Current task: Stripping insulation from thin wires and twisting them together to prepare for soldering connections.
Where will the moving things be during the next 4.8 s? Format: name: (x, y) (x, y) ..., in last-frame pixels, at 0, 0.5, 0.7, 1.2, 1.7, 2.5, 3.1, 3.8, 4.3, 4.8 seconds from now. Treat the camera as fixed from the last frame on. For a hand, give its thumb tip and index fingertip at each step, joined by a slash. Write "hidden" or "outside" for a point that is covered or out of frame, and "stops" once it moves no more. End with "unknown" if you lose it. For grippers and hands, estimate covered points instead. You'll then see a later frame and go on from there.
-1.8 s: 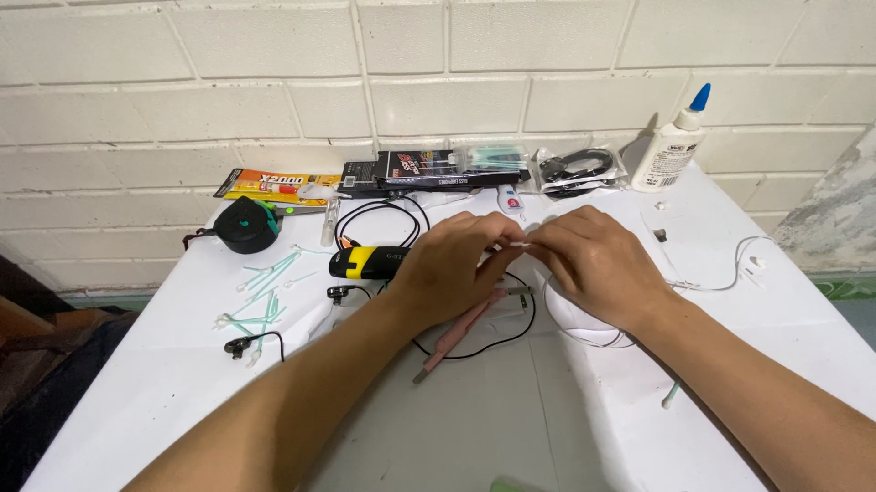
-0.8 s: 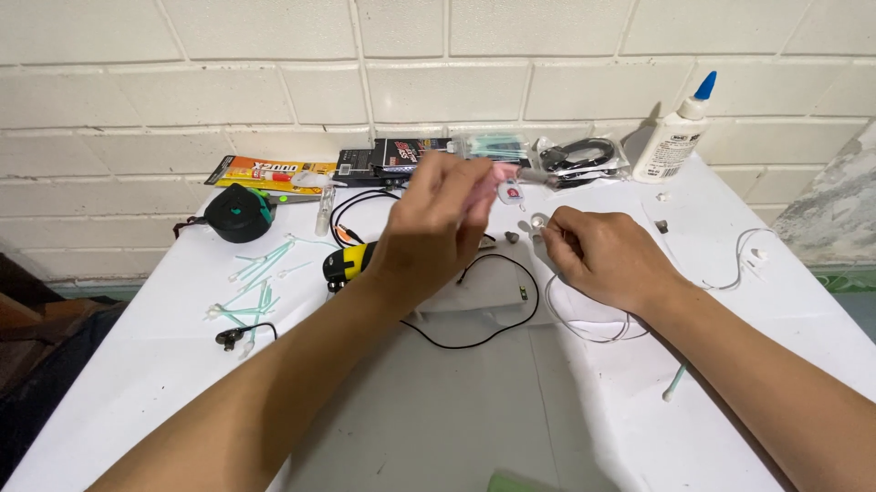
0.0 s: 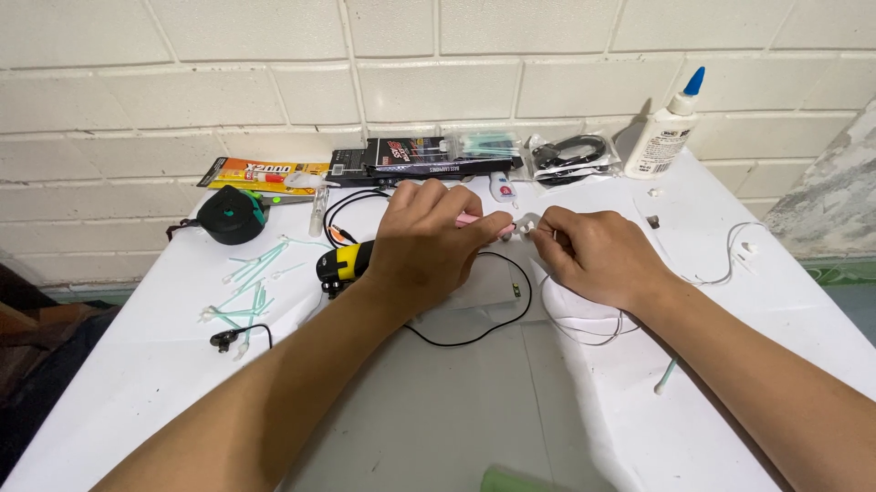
pink craft knife: (468, 219) (468, 220) (469, 222) (468, 219) (469, 221) (496, 229) (464, 228) stops
right hand: (541, 237)/(552, 249) (544, 231)/(555, 247) (542, 231)/(553, 244) (541, 228)/(549, 248) (538, 238)/(541, 240) (530, 231)/(522, 218) (534, 231)/(532, 203) (539, 245)/(531, 224) (533, 244)/(533, 210) (529, 246)/(531, 212)

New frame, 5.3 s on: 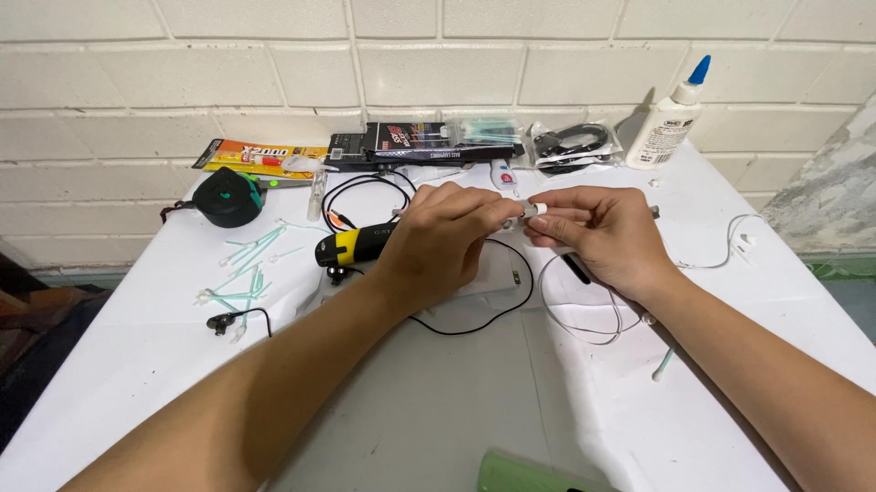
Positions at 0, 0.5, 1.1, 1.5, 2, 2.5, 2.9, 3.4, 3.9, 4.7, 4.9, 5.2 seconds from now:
pink craft knife: (472, 216) (491, 212) (491, 206) (493, 216) (486, 196) (393, 142) (451, 195) (463, 207) (459, 212) stops
left hand: (487, 223)/(516, 205) (491, 213)/(520, 192) (497, 208)/(492, 201) (498, 212)/(492, 211) (489, 192)/(488, 194) (393, 150)/(395, 141) (466, 201)/(488, 196) (476, 208)/(497, 207) (481, 218)/(497, 213) (488, 220)/(496, 212) (485, 219)/(497, 211) (485, 223)/(493, 217)

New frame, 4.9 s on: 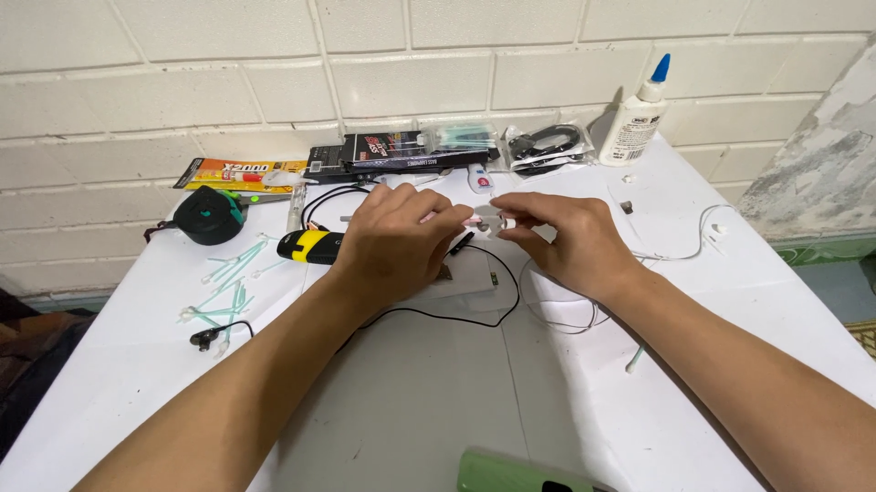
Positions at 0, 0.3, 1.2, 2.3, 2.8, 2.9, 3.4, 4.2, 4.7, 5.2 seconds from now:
right hand: (508, 228)/(496, 203) (509, 231)/(496, 194) (505, 236)/(490, 192) (576, 229)/(577, 228) unknown

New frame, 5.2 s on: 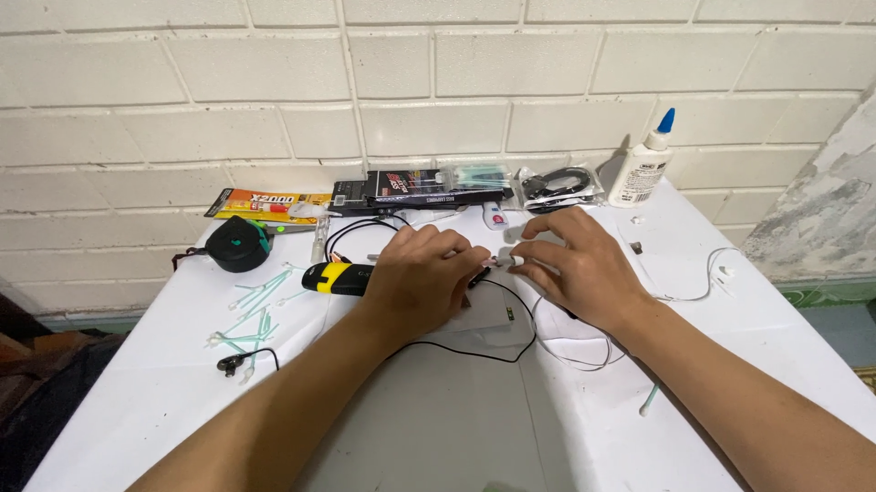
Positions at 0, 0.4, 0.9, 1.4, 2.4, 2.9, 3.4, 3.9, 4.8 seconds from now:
pink craft knife: (449, 257) (451, 258) (452, 256) (450, 253) (450, 258) (452, 256) (453, 257) (454, 259) (478, 259)
right hand: (519, 262)/(518, 255) (519, 264)/(516, 255) (518, 266)/(514, 257) (515, 280)/(513, 254) (523, 272)/(513, 255) (520, 269)/(510, 251) (520, 270)/(504, 256) (522, 267)/(510, 251) (518, 258)/(509, 243)

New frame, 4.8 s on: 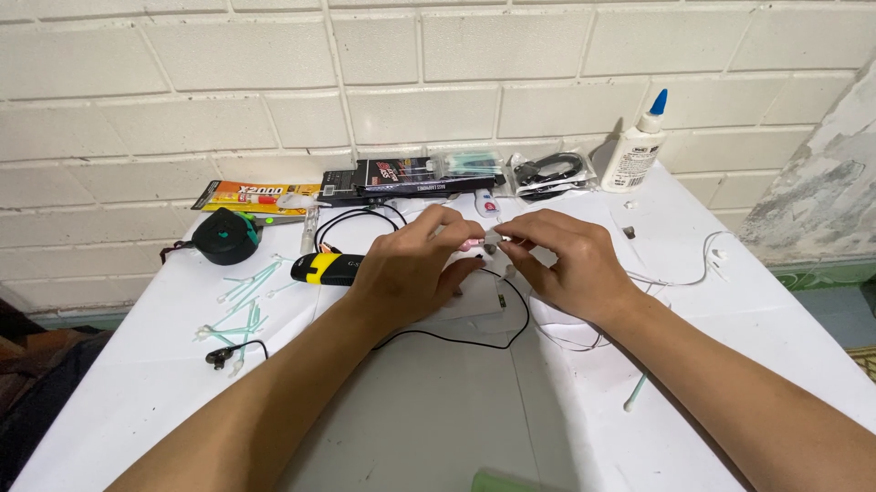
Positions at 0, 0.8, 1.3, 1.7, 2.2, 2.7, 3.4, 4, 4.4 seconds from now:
small white earbud piece: (501, 238) (506, 232) (503, 239) (518, 236) (524, 250) (493, 250) stops
right hand: (506, 243)/(497, 228) (512, 238)/(502, 220) (510, 245)/(497, 226) (526, 241)/(512, 224) (521, 256)/(507, 236) (501, 251)/(492, 244) (502, 246)/(499, 251) (503, 247)/(502, 245) (501, 248)/(494, 242)

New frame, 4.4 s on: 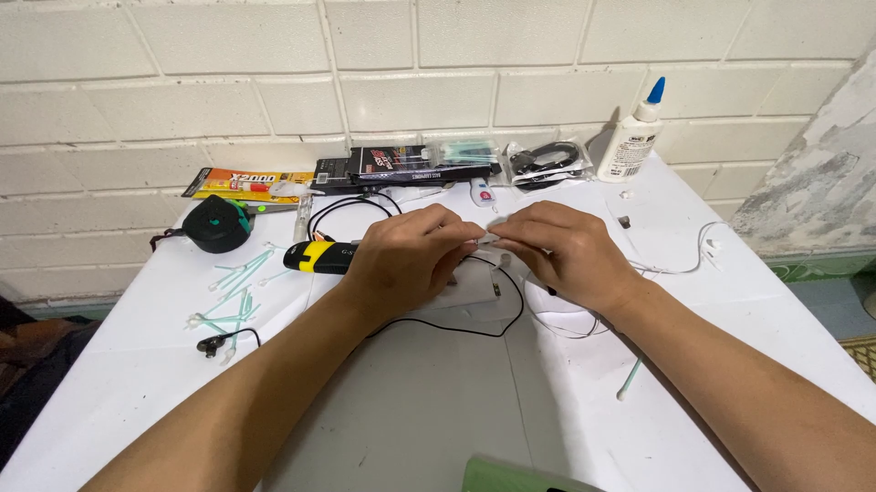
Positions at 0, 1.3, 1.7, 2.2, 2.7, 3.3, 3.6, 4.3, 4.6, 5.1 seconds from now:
pink craft knife: (461, 242) (433, 233) (433, 235) (436, 237) (434, 238) (447, 242) (456, 247) (465, 246) (467, 247) hidden
small white earbud piece: (490, 238) (491, 241) (518, 236) (508, 239) (498, 236) (491, 241) (489, 246) (510, 244) (510, 244) (518, 232)
right hand: (498, 237)/(490, 230) (499, 240)/(492, 261) (537, 239)/(526, 207) (515, 250)/(510, 231) (505, 259)/(500, 231) (496, 255)/(496, 241) (498, 257)/(494, 247) (509, 255)/(505, 237) (511, 253)/(506, 237) (517, 248)/(520, 222)

